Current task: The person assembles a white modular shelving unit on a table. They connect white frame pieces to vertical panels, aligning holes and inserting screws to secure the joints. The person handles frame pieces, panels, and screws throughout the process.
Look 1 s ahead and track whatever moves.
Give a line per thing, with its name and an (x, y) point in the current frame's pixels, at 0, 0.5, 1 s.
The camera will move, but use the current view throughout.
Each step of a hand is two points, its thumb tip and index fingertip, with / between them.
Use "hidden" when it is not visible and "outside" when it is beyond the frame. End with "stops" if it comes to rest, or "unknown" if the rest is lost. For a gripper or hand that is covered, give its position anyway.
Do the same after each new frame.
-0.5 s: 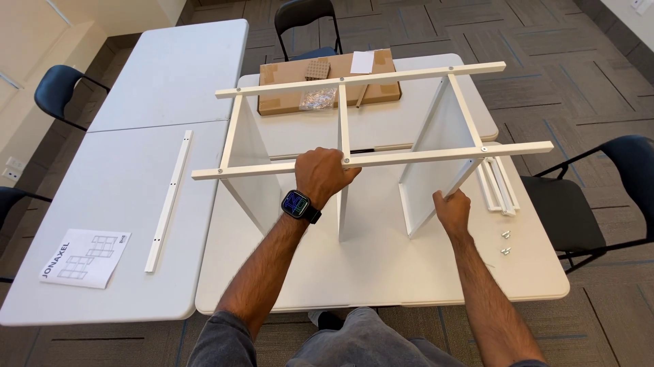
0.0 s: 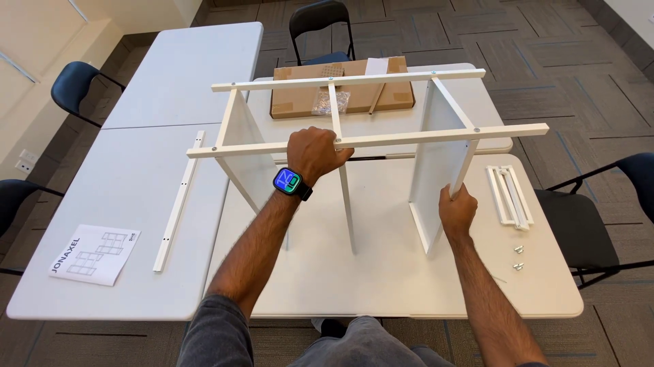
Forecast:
white partly assembled shelving unit: (339, 148) (342, 153) (341, 167)
left hand: (349, 148)/(329, 150) (353, 125)/(333, 123) (351, 109)/(331, 108)
right hand: (449, 188)/(449, 195) (455, 181)/(465, 178) (449, 175)/(457, 169)

